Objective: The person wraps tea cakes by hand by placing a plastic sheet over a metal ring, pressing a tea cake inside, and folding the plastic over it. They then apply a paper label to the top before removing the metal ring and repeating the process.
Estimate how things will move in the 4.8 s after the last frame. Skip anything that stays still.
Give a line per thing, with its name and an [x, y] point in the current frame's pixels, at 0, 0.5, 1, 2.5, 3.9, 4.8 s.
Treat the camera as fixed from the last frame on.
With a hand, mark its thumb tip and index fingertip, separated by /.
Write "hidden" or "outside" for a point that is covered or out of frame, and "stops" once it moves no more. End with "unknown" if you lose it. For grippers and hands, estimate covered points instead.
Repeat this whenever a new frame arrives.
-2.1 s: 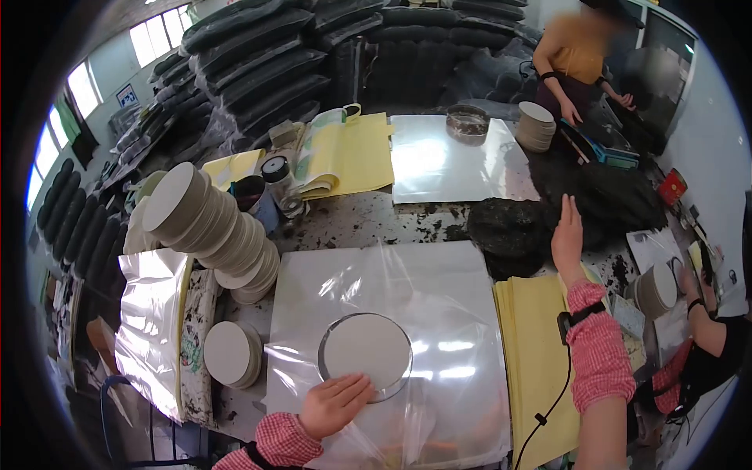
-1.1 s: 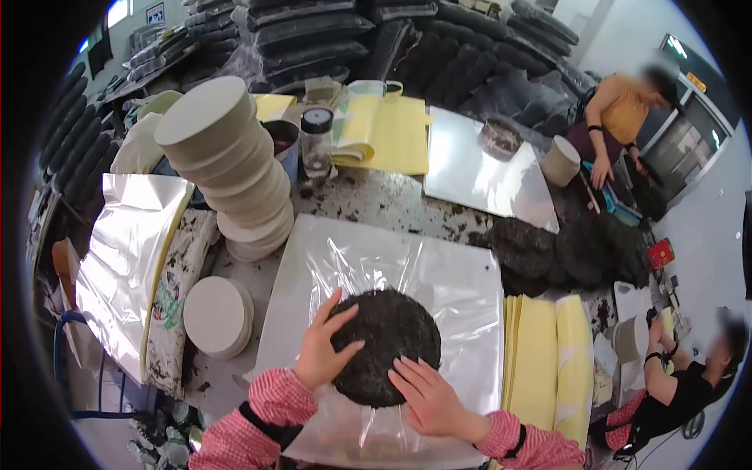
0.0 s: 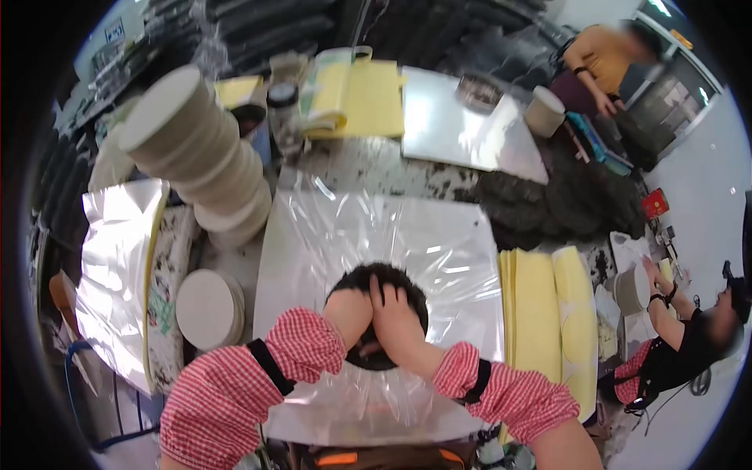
round green label: hidden hidden hidden hidden [585, 387] [379, 324]
left hand: [354, 335]/[356, 309] [364, 279]/[380, 249] [275, 374]/[280, 360] [385, 334]/[362, 296] [384, 344]/[385, 298] [396, 353]/[395, 320]
right hand: [369, 348]/[377, 280] [392, 281]/[386, 250] [485, 359]/[487, 338] [390, 331]/[382, 315] [562, 405]/[570, 394] [390, 374]/[400, 326]

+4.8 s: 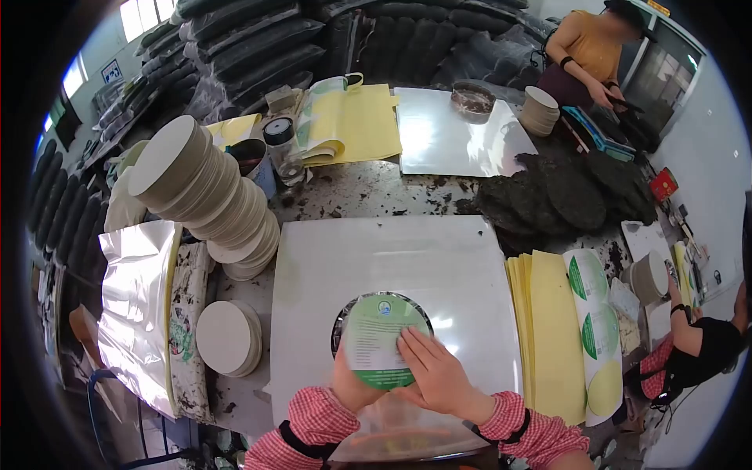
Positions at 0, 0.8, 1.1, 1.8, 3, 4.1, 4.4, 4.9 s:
metal ring mold: [382, 337] [441, 345] [383, 402] [367, 395] [393, 333] stops
dark round tea cake: [382, 337] [350, 353] outside hidden hidden hidden hidden hidden
dark round tea cake: hidden hidden hidden hidden [519, 202] [467, 242] [387, 330] [386, 334]
clear plastic sheet: [382, 337] [350, 353] outside hidden hidden hidden hidden hidden
round green label: [387, 341] [349, 354] outside hidden hidden hidden hidden hidden
round cardboard disc: [224, 336] [224, 336] [224, 336] [224, 336] [225, 335] [382, 335] hidden hidden
left hand: [406, 368]/[404, 336] [396, 393]/[388, 354] [374, 446]/[351, 407] [297, 444]/[291, 438] [247, 361]/[223, 335] [409, 353]/[414, 316] [376, 329]/[376, 300] [358, 331]/[354, 303]
right hand: [400, 389]/[406, 342] [370, 368]/[366, 322] [341, 425]/[333, 400] [405, 431]/[411, 415] [464, 469]/[460, 461] [512, 269]/[502, 254] [438, 372]/[418, 356] [389, 337]/[392, 330]

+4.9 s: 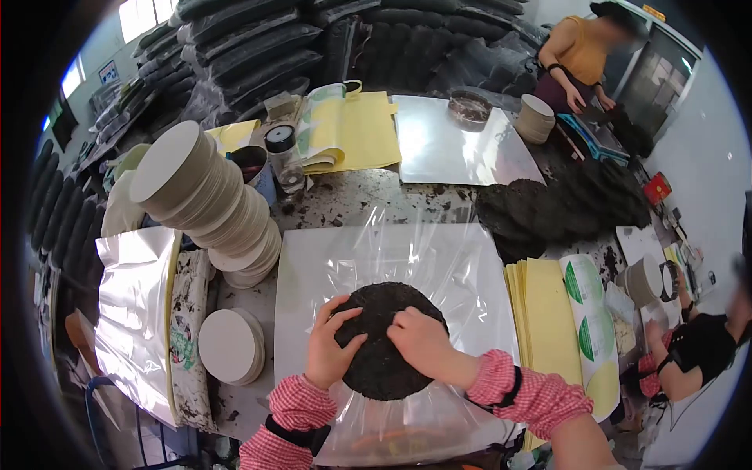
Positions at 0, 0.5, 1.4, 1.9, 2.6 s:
clear plastic sheet: [391, 336] [391, 336] [391, 336] [391, 336] [406, 341]
left hand: [363, 338]/[360, 310] [377, 365]/[381, 307] [395, 382]/[380, 368] [379, 310]/[389, 281] [372, 382]/[361, 351]
right hand: [394, 343]/[396, 337] [401, 371]/[392, 304] [411, 375]/[417, 368] [401, 315]/[398, 306] [460, 371]/[474, 333]

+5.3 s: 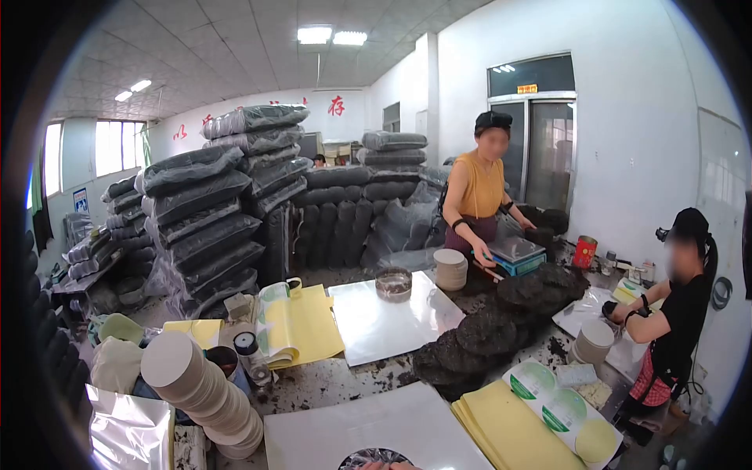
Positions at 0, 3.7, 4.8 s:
dark round tea cake: [376, 462] hidden outside
clear plastic sheet: [376, 461] hidden outside
round green label: [564, 410] hidden outside

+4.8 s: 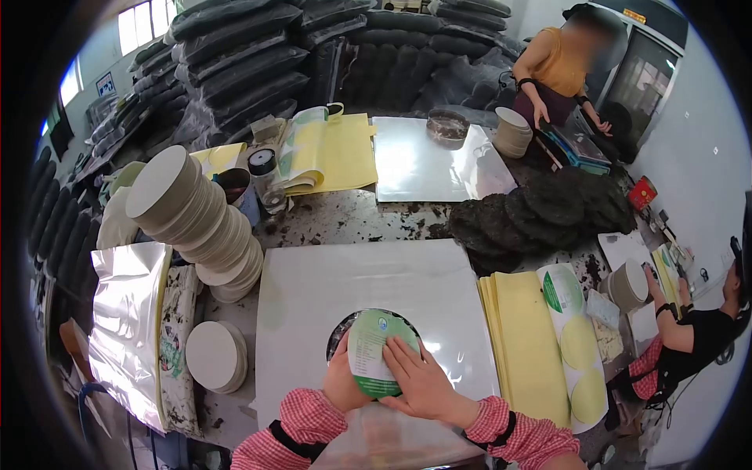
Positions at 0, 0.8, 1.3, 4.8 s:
metal ring mold: [374, 351] [367, 353] [373, 396] [364, 357]
dark round tea cake: [374, 350] [363, 352] [320, 371] hidden
clear plastic sheet: [374, 350] [363, 352] [320, 371] hidden
round green label: [383, 352] [363, 348] [320, 368] hidden
left hand: [394, 377]/[393, 343] [394, 374]/[375, 331] [298, 391]/[284, 373] unknown
right hand: [384, 401]/[391, 345] [385, 326]/[386, 306] [385, 366]/[391, 365] unknown

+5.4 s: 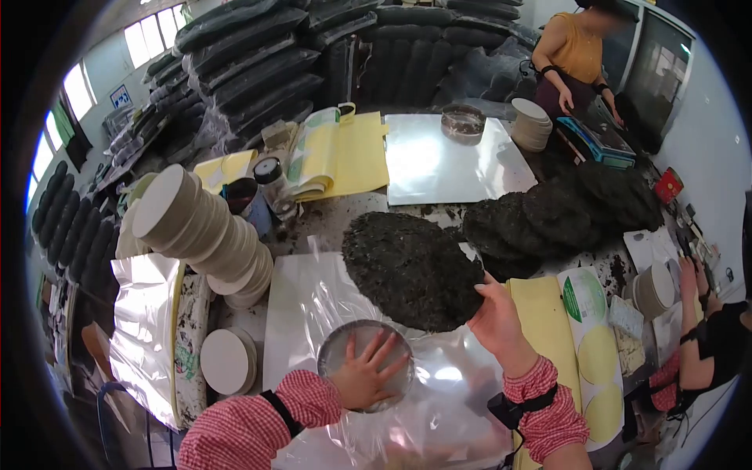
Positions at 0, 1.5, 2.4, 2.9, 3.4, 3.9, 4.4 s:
dark round tea cake: [412, 271] [366, 364] [366, 369] [367, 369] [354, 367] [358, 364] [362, 362]
clear plastic sheet: [374, 362] [368, 358] [373, 365] [378, 363] [373, 345] [371, 338] [365, 360]
left hand: [395, 394]/[405, 356] [355, 375]/[353, 356] [318, 396]/[298, 360] [270, 374]/[273, 357] [368, 405]/[360, 381] [382, 380]/[368, 345] [372, 380]/[362, 360]
right hand: [480, 283]/[467, 261] [374, 369]/[370, 345] [447, 388]/[461, 352] [418, 399]/[425, 354] [387, 396]/[426, 343] [424, 337]/[423, 323] [359, 364]/[357, 362]

